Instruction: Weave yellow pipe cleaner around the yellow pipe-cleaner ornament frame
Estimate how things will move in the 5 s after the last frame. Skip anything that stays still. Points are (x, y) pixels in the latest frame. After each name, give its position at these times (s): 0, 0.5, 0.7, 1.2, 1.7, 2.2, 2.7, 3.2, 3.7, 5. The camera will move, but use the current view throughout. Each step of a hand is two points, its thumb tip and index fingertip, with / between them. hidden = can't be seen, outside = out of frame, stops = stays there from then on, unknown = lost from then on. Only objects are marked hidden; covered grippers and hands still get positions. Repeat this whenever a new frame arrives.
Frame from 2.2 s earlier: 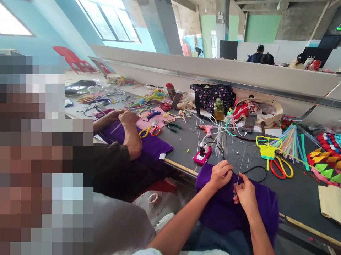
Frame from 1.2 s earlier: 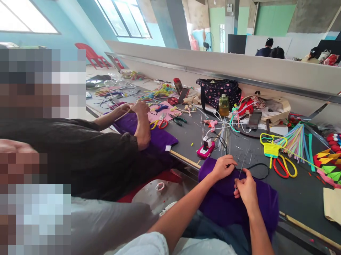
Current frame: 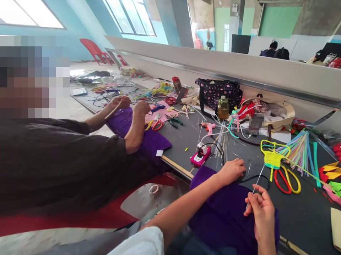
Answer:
yellow pipe-cleaner ornament frame: (273, 157) (273, 157) (273, 157) (273, 157) (273, 157) (273, 157) (271, 157) (272, 157) (256, 143) (256, 150)
long yellow pipe cleaner: (305, 172) (305, 172) (305, 172) (305, 172) (305, 172) (305, 172) (311, 179) (309, 175) (254, 164) (265, 180)
thin metal wire: (257, 183) (265, 187) (264, 180) (245, 144) (233, 149) (233, 145) hidden hidden hidden hidden
left hand: (243, 175)/(243, 172) (242, 162)/(243, 164) (240, 144)/(239, 147) (228, 119)/(229, 121) (233, 137)/(234, 140) (230, 142)/(232, 144) (245, 135)/(245, 136) (255, 141)/(253, 139) (251, 134)/(254, 135) (253, 136)/(255, 139)
right hand: (251, 192)/(255, 187) (259, 195)/(261, 188) (258, 189)/(262, 182) (240, 153)/(242, 151) (229, 152)/(232, 151) (229, 152)/(230, 154) (276, 149)/(275, 153) (275, 153)/(281, 155) (260, 139)/(266, 140) (262, 140)/(262, 144)

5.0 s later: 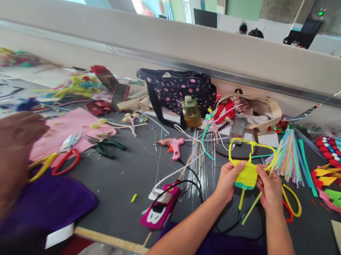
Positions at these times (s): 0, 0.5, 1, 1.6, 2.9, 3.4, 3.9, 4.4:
long yellow pipe cleaner: (259, 195) (260, 191) (262, 184) (267, 178) (285, 174) (286, 170) (290, 171) (293, 171)
left hand: (245, 163)/(247, 164) (248, 164)/(248, 165) (247, 165)/(249, 168) (243, 160)/(247, 167) (242, 161)/(243, 157) (243, 161)/(243, 162) stops
right hand: (258, 167)/(257, 168) (254, 168)/(254, 170) (252, 169)/(252, 171) (254, 168)/(254, 170) (276, 169)/(276, 163) (267, 167)/(266, 163) (273, 165)/(271, 166) (276, 165)/(277, 166)

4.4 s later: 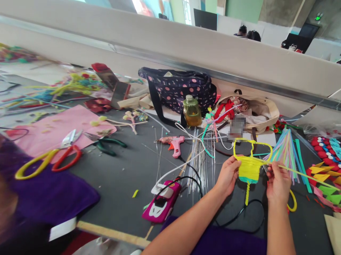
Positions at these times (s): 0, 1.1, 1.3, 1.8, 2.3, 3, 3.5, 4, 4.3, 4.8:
long yellow pipe cleaner: (289, 169) (284, 174) (281, 175) (293, 171) (287, 172) (287, 170) (284, 169) (283, 168) (281, 168) (277, 170)
left hand: (243, 162)/(243, 157) (245, 161)/(246, 160) (245, 160)/(246, 160) (241, 157)/(242, 159) (246, 162)/(246, 160) (244, 159)/(246, 162) (245, 160)/(245, 160) (243, 159)/(242, 163) (241, 158)/(241, 162) (239, 156)/(239, 159)
right hand: (273, 162)/(273, 164) (257, 163)/(258, 164) (258, 163)/(258, 163) (273, 162)/(271, 163) (266, 162)/(263, 162) (260, 162)/(258, 164) (261, 162)/(261, 164) (261, 162)/(262, 164) (265, 162)/(268, 165) (259, 162)/(259, 165)

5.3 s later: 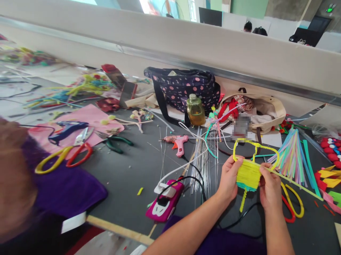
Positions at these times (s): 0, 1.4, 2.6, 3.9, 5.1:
yellow pipe-cleaner ornament frame: (250, 171) (255, 177) stops

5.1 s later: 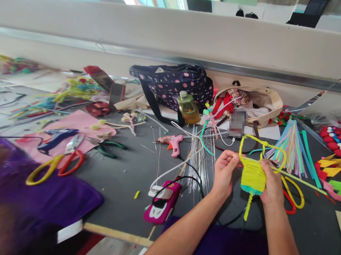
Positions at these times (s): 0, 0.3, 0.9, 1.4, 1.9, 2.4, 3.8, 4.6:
long yellow pipe cleaner: (281, 173) (283, 174) (286, 173) (288, 173) (288, 177) (288, 177) (287, 183) (288, 178)
left hand: (240, 156)/(236, 158) (239, 155)/(235, 153) (241, 160)/(245, 161) (242, 160)/(242, 152) (238, 159)/(237, 163) (240, 157)/(237, 163) (239, 160)/(233, 159) (241, 164)/(242, 162)
right hand: (261, 161)/(261, 163) (261, 161)/(261, 163) (260, 161)/(262, 163) (263, 161)/(264, 162) (261, 161)/(261, 164) (262, 162)/(262, 164) (256, 167)/(255, 168) (260, 164)/(261, 166)

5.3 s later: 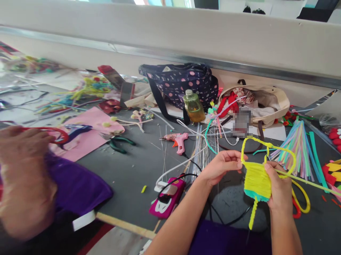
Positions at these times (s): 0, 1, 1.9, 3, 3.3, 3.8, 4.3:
yellow pipe-cleaner ornament frame: (258, 178) (257, 181) (256, 177) (254, 178) (255, 177) (250, 179) (254, 180)
long yellow pipe cleaner: (292, 177) (284, 173) (292, 181) (290, 187) (292, 184) (287, 199) (290, 180)
left hand: (244, 167)/(246, 160) (241, 176)/(243, 168) (243, 162)/(242, 162) (240, 157)/(241, 157) (242, 159)/(240, 161) (237, 162)/(235, 163) (239, 163)/(241, 160)
right hand: (265, 164)/(266, 166) (260, 166)/(259, 168) (264, 166)/(263, 168) (263, 168)/(262, 170) (265, 166)/(265, 168) (257, 173)/(256, 173) (261, 166)/(262, 168)

